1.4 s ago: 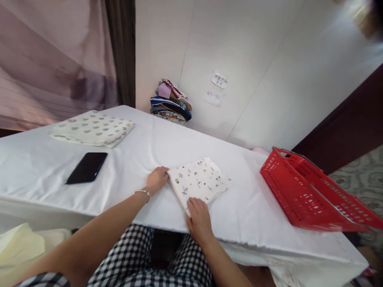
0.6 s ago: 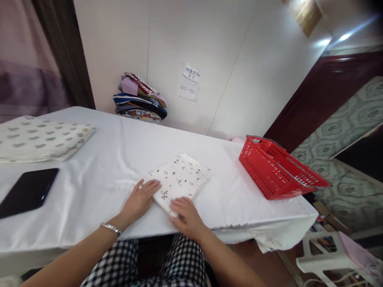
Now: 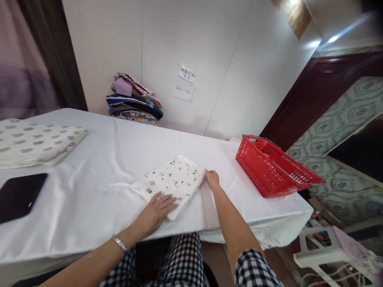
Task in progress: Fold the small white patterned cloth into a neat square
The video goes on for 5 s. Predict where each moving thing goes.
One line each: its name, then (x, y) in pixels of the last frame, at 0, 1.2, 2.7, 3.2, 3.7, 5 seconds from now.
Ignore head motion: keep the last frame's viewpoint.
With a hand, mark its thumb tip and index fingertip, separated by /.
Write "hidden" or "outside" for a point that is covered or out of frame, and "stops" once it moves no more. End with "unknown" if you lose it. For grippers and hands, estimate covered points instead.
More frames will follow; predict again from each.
small white patterned cloth: (172, 183) (173, 183) (189, 175) (164, 181) (167, 179) (168, 181)
left hand: (161, 211)/(178, 206) (160, 219)/(178, 205) (169, 183)/(171, 176) (142, 179)/(139, 179) (137, 175)/(130, 172) (144, 189)/(138, 193)
right hand: (206, 171)/(205, 173) (201, 173)/(203, 170) (210, 133)/(213, 128) (169, 180)/(167, 175) (169, 183)/(167, 178) (179, 185)/(177, 180)

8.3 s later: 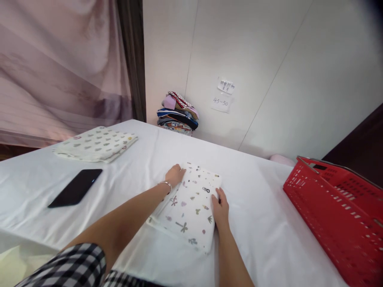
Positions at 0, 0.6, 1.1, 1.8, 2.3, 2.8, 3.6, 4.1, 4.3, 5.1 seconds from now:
left hand: (184, 170)/(181, 172) (177, 179)/(175, 182) (171, 184)/(169, 190) (170, 191)/(166, 194) (167, 198)/(162, 200) (164, 203)/(157, 206) (156, 204)/(154, 213) (160, 202)/(156, 208) (161, 200)/(157, 207) (164, 194)/(162, 198)
right hand: (214, 196)/(216, 189) (214, 197)/(215, 190) (215, 197)/(215, 190) (215, 197)/(215, 190) (215, 197)/(215, 190) (215, 197)/(215, 190) (215, 197)/(215, 191) (209, 198)/(213, 188) (206, 200)/(211, 189) (192, 215)/(190, 205)

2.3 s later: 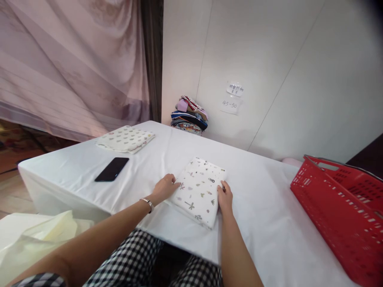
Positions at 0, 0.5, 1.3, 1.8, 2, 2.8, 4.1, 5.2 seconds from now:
small white patterned cloth: (199, 189) (199, 189) (198, 190) (199, 189) (198, 189) (198, 188) (207, 189) (208, 185)
left hand: (179, 183)/(174, 184) (176, 186)/(170, 188) (170, 186)/(168, 193) (173, 185)/(169, 190) (174, 183)/(170, 189) (177, 179)/(175, 183) (191, 198)/(191, 202) (178, 182)/(178, 178)
right hand: (219, 186)/(220, 181) (220, 186)/(220, 182) (220, 187)/(221, 182) (215, 187)/(219, 180) (212, 188)/(216, 180) (199, 198)/(197, 190) (228, 187)/(226, 179) (233, 182)/(236, 178)

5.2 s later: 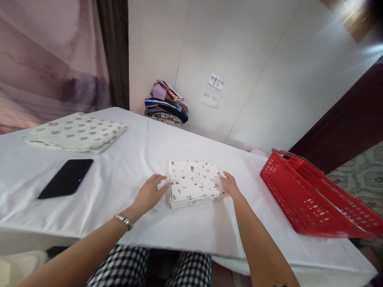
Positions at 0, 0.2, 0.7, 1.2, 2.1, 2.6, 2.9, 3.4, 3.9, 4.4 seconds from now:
small white patterned cloth: (195, 182) (195, 182) (186, 183) (186, 183) (176, 191) (180, 190) stops
left hand: (168, 184)/(167, 180) (176, 168)/(166, 162) (162, 185)/(157, 176) (168, 180)/(163, 176) (150, 192)/(147, 187) (158, 192)/(153, 188) stops
right hand: (220, 177)/(222, 172) (223, 186)/(227, 184) (216, 168)/(220, 163) unknown

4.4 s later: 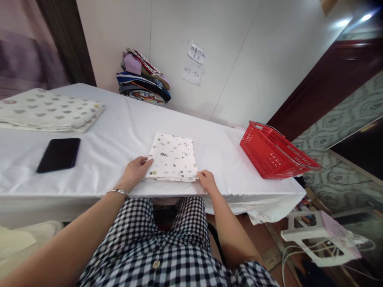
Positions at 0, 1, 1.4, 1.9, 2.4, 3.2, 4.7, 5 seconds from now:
left hand: (151, 161)/(149, 160) (151, 160)/(150, 161) (151, 160)/(150, 161) (151, 161)/(150, 161) (151, 161)/(149, 161) (152, 162)/(149, 160) (192, 187)/(197, 173) (192, 187)/(197, 173)
right hand: (198, 173)/(198, 178) (195, 177)/(195, 181) (194, 176)/(196, 178) (196, 176)/(198, 176) (196, 176)/(197, 178) (193, 166)/(196, 170) (193, 152)/(192, 154) (191, 151)/(192, 153)

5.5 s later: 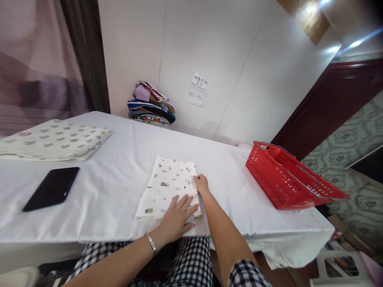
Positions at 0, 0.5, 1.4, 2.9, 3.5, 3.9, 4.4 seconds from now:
small white patterned cloth: (171, 187) (170, 186) (170, 187) (170, 186) (171, 186) (171, 186) (163, 175)
left hand: (192, 223)/(198, 206) (197, 204)/(197, 207) (197, 205)/(199, 206) (196, 205)/(199, 205) (195, 212)/(201, 212) (158, 180)/(150, 174) (148, 172)/(143, 167)
right hand: (195, 176)/(195, 179) (191, 168)/(192, 170) (192, 163)/(193, 165) (193, 175)/(194, 169) (194, 187)/(197, 180) (192, 186)/(191, 188) (185, 176)/(185, 175)

